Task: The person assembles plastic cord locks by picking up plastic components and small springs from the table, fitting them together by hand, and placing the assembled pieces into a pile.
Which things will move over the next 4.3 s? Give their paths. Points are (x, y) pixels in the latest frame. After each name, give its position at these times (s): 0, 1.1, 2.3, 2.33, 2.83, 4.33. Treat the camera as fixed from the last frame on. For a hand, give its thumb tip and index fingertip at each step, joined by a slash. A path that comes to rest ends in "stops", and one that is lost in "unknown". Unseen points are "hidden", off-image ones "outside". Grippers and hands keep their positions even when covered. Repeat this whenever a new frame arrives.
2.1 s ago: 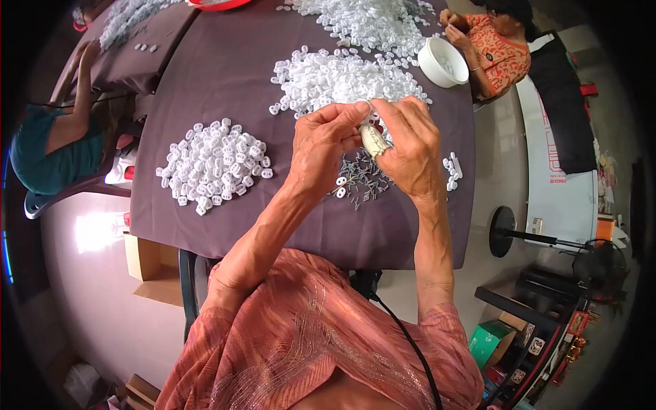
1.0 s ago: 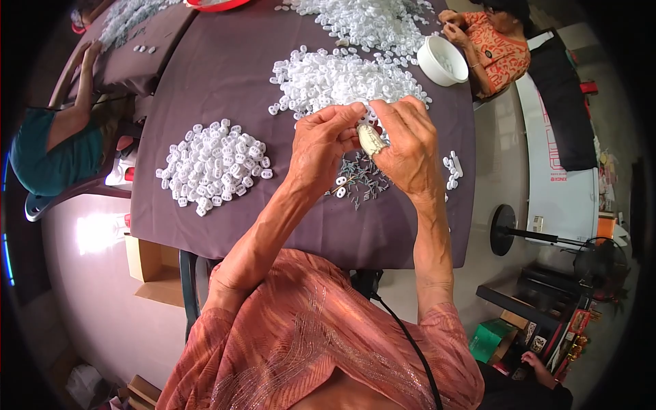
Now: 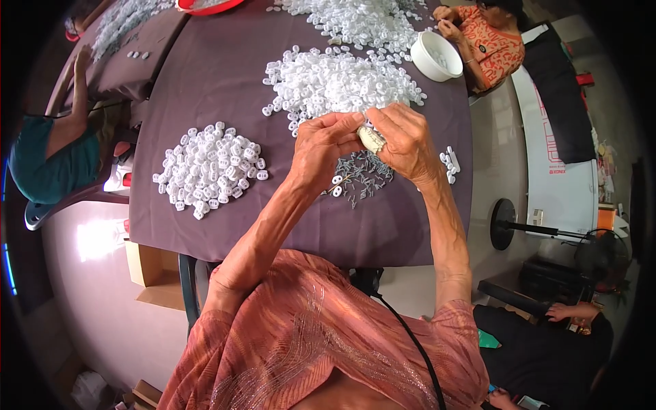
left hand: (356, 114)/(363, 120) (354, 119)/(355, 122) (344, 115)/(348, 119) (345, 115)/(348, 120) (344, 111)/(350, 119) (351, 123)/(355, 124)
right hand: (376, 128)/(373, 114) (369, 120)/(363, 111) (366, 124)/(353, 117) (366, 124)/(354, 116) (358, 128)/(361, 108) (375, 129)/(368, 122)

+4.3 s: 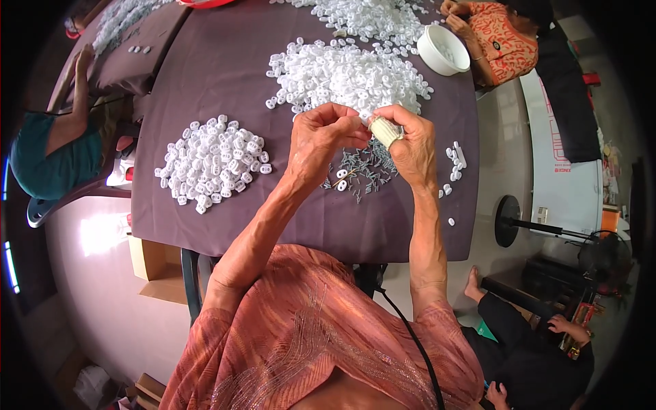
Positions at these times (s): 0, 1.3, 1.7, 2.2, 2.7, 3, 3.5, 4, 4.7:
white plastic cord lock: (365, 117) (361, 114) (362, 118) (359, 114) (374, 122) (373, 117) (376, 116) (366, 106) (380, 127)
left hand: (356, 117)/(360, 118) (352, 114)/(354, 119) (357, 120)/(356, 124) (350, 117)/(351, 120) (360, 118)/(367, 119) (357, 111)/(367, 118) (362, 117)/(369, 116) (350, 104)/(358, 106) (363, 122)/(374, 128)
right hand: (381, 123)/(374, 116) (368, 122)/(366, 107) (375, 122)/(366, 109) (379, 123)/(369, 115) (389, 129)/(382, 128) (397, 124)/(384, 116) (388, 129)/(386, 123) (390, 125)/(382, 113) (404, 146)/(384, 115)

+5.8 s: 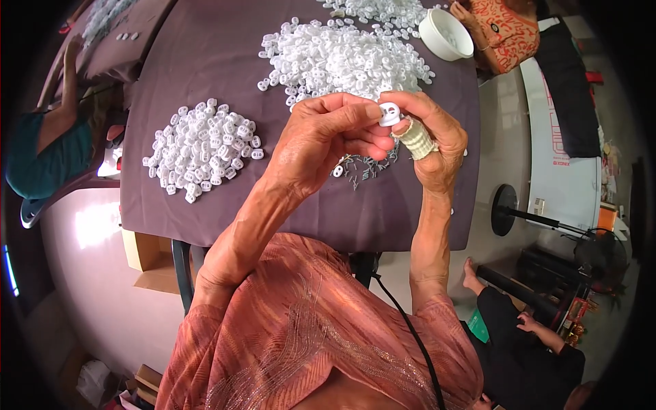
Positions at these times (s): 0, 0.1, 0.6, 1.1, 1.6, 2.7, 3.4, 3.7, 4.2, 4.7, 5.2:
white plastic cord lock: (388, 114) (390, 116) (393, 120) (385, 108) (391, 113) (394, 119) (383, 131) (452, 180) (452, 190) stops
left hand: (367, 106)/(379, 112) (370, 108)/(381, 115) (375, 111)/(388, 118) (366, 104)/(375, 108) (373, 112)/(379, 112) (380, 128)/(385, 116) (367, 131)/(368, 134) (365, 142)/(364, 145) (323, 135)/(323, 138) (306, 162)/(304, 157) (324, 121)/(326, 115)
right hand: (399, 127)/(390, 102) (400, 127)/(391, 103) (410, 132)/(396, 109) (409, 122)/(397, 95) (406, 120)/(397, 110) (402, 121)/(392, 121) (385, 139)/(381, 135) (452, 183)/(448, 180) (469, 191)/(466, 182) (363, 133)/(358, 124) (350, 119)/(349, 119)

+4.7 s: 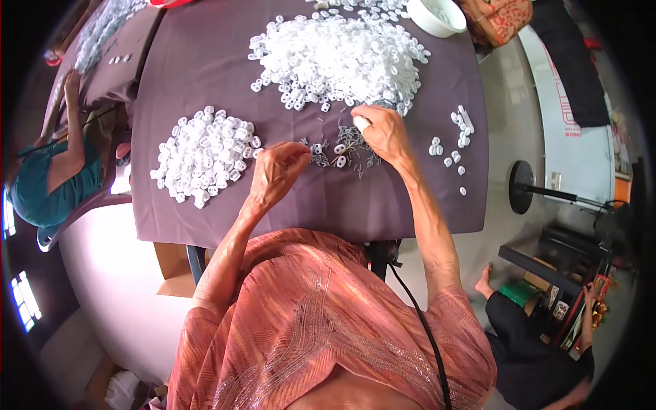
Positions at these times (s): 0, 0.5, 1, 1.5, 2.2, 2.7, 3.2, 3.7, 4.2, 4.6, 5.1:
white cord lock plunger: hidden hidden hidden (339, 84) (361, 86) (360, 88) (359, 91) (359, 92) (348, 86) (295, 64) (281, 63)
small metal spring: hidden hidden hidden hidden (375, 83) (372, 85) (371, 89) (369, 91) (355, 84) (299, 59) (286, 56)
left hand: (307, 156)/(305, 151) (322, 113)/(323, 107) (326, 107)/(327, 104) (341, 90)/(341, 85) (367, 98)/(363, 81) (366, 98)/(362, 83) (362, 99)/(361, 85) (365, 101)/(362, 89) (354, 91)/(353, 84) (301, 64)/(301, 61) (284, 64)/(284, 60)
right hand: (362, 120)/(356, 112) (348, 108)/(347, 108) (362, 103)/(357, 102) (381, 80)/(375, 80) (390, 81)/(385, 71) (387, 84)/(381, 73) (385, 81)/(381, 76) (384, 85)/(379, 79) (377, 80)/(366, 76) (375, 88)/(372, 71) (367, 93)/(355, 79)

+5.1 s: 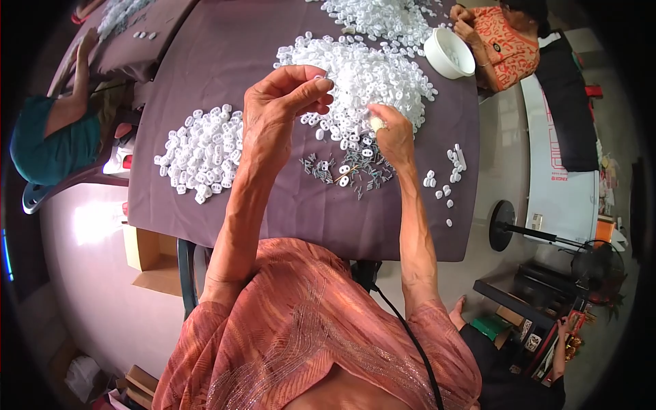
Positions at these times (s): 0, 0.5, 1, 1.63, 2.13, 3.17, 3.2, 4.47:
white cord lock plunger: (321, 79) (316, 75) (335, 87) (371, 108) (370, 105) (372, 105) (372, 104) (381, 104)
small metal spring: (326, 74) (321, 72) (345, 84) (376, 104) (376, 101) hidden hidden hidden
white cord lock housing: hidden (308, 116) (370, 99) (388, 112) (393, 108) (403, 101) (404, 101) (402, 92)
left hand: (324, 81)/(323, 77) (317, 80)/(317, 72) (337, 88)/(337, 86) (371, 112)/(369, 106) (372, 110)/(372, 102) (382, 110)/(377, 99) (382, 111)/(377, 99) (381, 107)/(383, 108)
right hand: (378, 121)/(369, 106) (315, 132)/(312, 130) (377, 96)/(367, 95) (399, 127)/(392, 103) (401, 118)/(398, 95) (410, 107)/(408, 92) (411, 107)/(409, 91) (414, 96)/(408, 80)

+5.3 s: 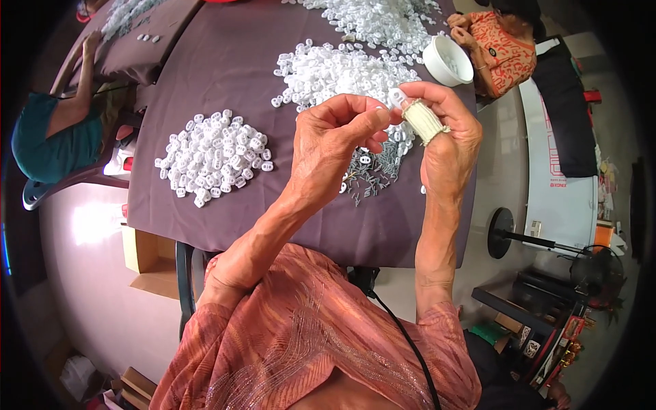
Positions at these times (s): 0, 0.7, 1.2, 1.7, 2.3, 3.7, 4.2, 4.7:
white cord lock housing: (397, 98) (393, 97) (398, 99) (398, 102) (393, 102) (385, 109) (386, 113) (383, 115)
left hand: (383, 110)/(384, 114) (383, 111)/(385, 116) (386, 112)/(387, 114) (385, 116)/(385, 116) (384, 113)/(384, 116) (370, 105)/(375, 109) (363, 97)/(375, 112) (372, 102)/(376, 111)
right hand: (410, 109)/(405, 88) (411, 108)/(405, 87) (417, 107)/(407, 88) (416, 107)/(407, 92) (411, 115)/(405, 92) (390, 126)/(391, 99) (386, 124)/(395, 97) (380, 127)/(389, 101)

